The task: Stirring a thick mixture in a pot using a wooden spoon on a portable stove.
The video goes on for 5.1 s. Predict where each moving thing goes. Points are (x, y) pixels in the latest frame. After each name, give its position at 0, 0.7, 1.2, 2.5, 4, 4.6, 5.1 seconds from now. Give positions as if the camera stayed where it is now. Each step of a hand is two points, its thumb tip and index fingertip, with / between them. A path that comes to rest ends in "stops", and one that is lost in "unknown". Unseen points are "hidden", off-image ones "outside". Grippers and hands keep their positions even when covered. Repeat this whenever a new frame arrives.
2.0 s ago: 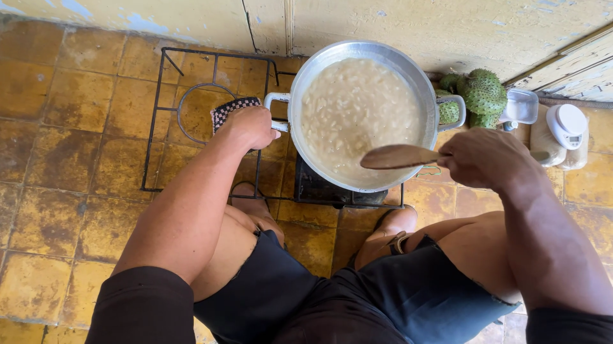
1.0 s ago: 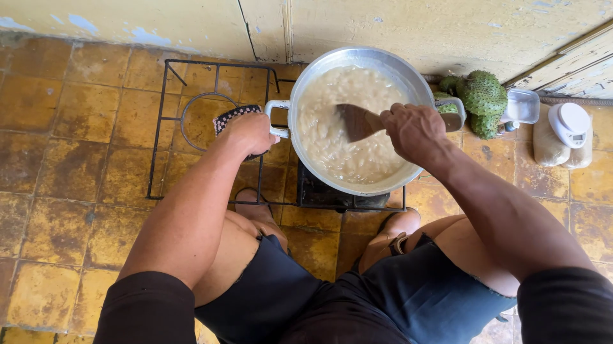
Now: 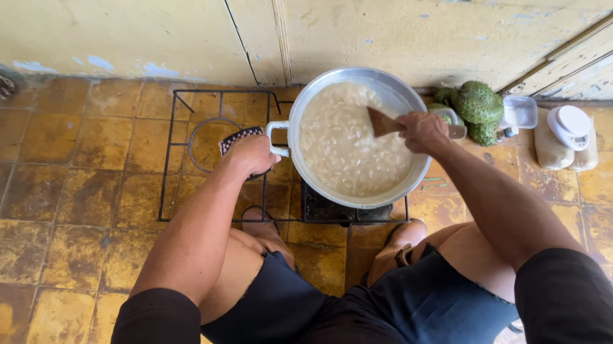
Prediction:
wooden spoon: (400, 125) (416, 117) (423, 149) (416, 124) (415, 150) (386, 137) (412, 117)
left hand: (276, 158)/(265, 151) (274, 159)/(263, 151) (276, 159)/(265, 150) (297, 93)/(284, 100) (296, 78)/(297, 101) (292, 78)/(291, 97) (299, 99)/(294, 113)
right hand: (401, 137)/(400, 132) (430, 121)/(423, 122) (430, 162)/(428, 160) (415, 133)/(413, 123) (413, 162)/(415, 163) (398, 147)/(395, 150) (421, 128)/(422, 126)

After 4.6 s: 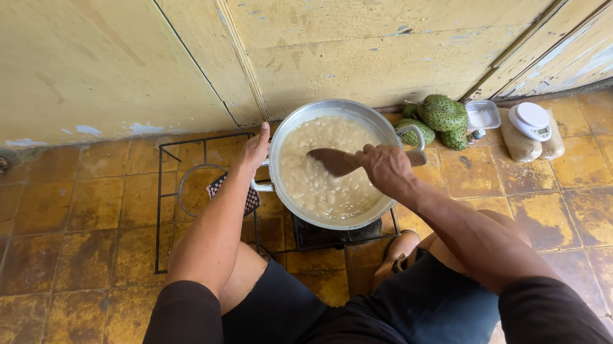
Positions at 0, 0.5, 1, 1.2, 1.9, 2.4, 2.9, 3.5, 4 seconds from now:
wooden spoon: (360, 160) (383, 137) (366, 161) (370, 156) (394, 169) (367, 163) (398, 134) (365, 161) (399, 140)
left hand: (265, 121)/(268, 136) (274, 138)/(273, 150) (274, 139)/(274, 149) (283, 150)/(271, 150) (276, 186)/(261, 162) (263, 193)/(263, 159) (257, 190)/(266, 157) (261, 191)/(263, 155) (261, 193)/(264, 158)
right hand: (373, 167)/(370, 170) (392, 145)/(393, 143) (367, 171)/(362, 164) (379, 165)/(374, 160) (396, 179)/(398, 179) (373, 174)/(373, 172) (408, 139)/(404, 139) (368, 172)/(363, 162) (417, 144)/(412, 149)

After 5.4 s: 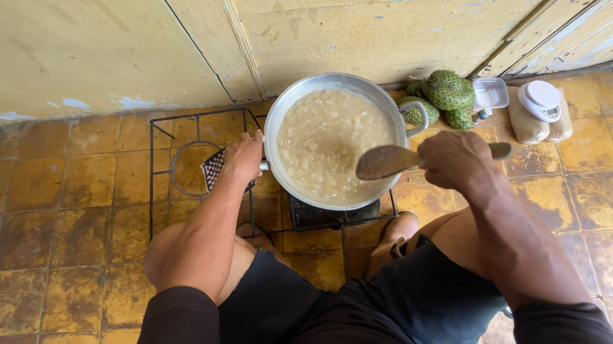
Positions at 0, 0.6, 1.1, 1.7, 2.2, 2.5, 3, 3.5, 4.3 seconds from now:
wooden spoon: (421, 158) (377, 156) (360, 145) (408, 148) (362, 136) (365, 138) (400, 122) (364, 137) (414, 157)
right hand: (428, 167)/(431, 170) (384, 172)/(387, 167) (376, 157)/(378, 154) (416, 164)/(419, 158) (371, 145)/(371, 146) (375, 143)/(374, 146) (409, 128)/(412, 130) (365, 149)/(364, 145) (422, 165)/(426, 173)

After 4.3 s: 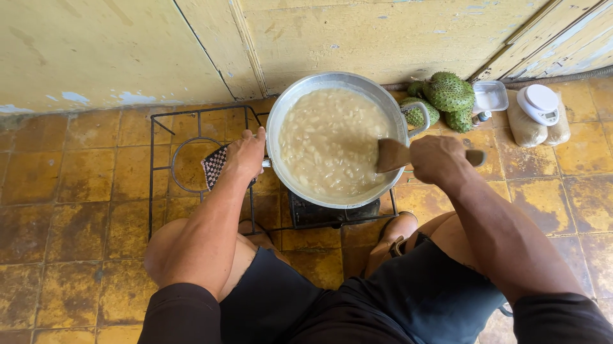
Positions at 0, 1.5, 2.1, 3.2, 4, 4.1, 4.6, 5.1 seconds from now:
wooden spoon: (414, 156) (404, 145) (364, 139) (364, 149) (385, 135) (379, 139) (383, 138) (396, 175)
left hand: (257, 170)/(260, 131) (330, 262)/(351, 212) (332, 262)/(353, 213) (344, 253)/(364, 212) (331, 261)/(360, 217) (328, 261)/(357, 218) (325, 261)/(351, 221) (330, 243)/(348, 220)
right hand: (423, 163)/(425, 172) (415, 157)/(416, 159) (377, 144)/(375, 148) (374, 161)/(373, 159) (397, 150)/(395, 153) (387, 158)/(386, 155) (397, 152)/(394, 149) (394, 184)/(404, 186)

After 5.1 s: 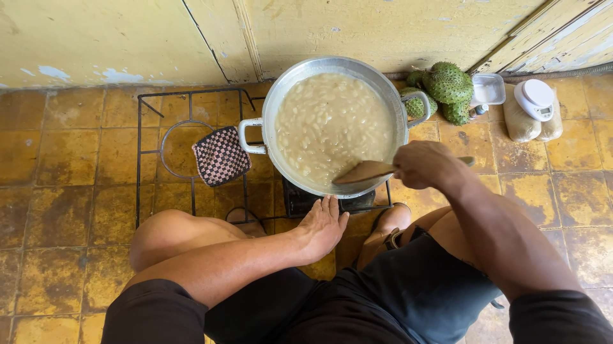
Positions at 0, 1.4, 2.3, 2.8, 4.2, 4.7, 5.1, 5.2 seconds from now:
wooden spoon: (397, 168) (398, 156) (390, 113) (400, 119) (400, 114) (391, 119) (386, 118) (397, 114)
right hand: (395, 178)/(404, 179) (408, 170)/(410, 168) (406, 117)/(399, 125) (406, 128)/(402, 122) (396, 113)/(394, 107) (395, 123)/(392, 125) (400, 123)/(399, 128) (412, 123)/(410, 126)

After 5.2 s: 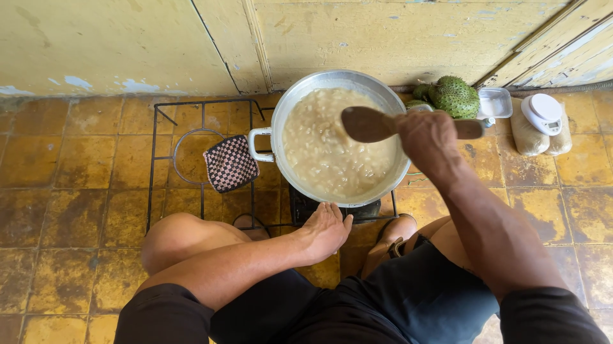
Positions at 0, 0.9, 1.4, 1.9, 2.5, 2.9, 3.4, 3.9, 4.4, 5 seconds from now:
wooden spoon: (400, 125) (377, 140) (401, 117) (373, 136) (408, 150) (376, 138) (409, 121) (381, 139) (382, 140) (391, 123)
left hand: (328, 252)/(349, 216) (279, 124)/(252, 109) (269, 128)/(249, 132) (260, 136)/(256, 133) (273, 142)/(250, 131) (273, 143)/(251, 131) (275, 142)/(251, 131) (278, 118)/(259, 91) (276, 84)/(267, 99) (283, 113)/(253, 95)
right hand: (415, 134)/(413, 137) (389, 154)/(385, 148) (413, 124)/(414, 121) (387, 149)/(384, 145) (416, 163)/(416, 164) (387, 148)/(383, 150) (423, 129)/(419, 134) (390, 145)/(387, 148) (397, 142)/(392, 142) (398, 134)/(399, 130)

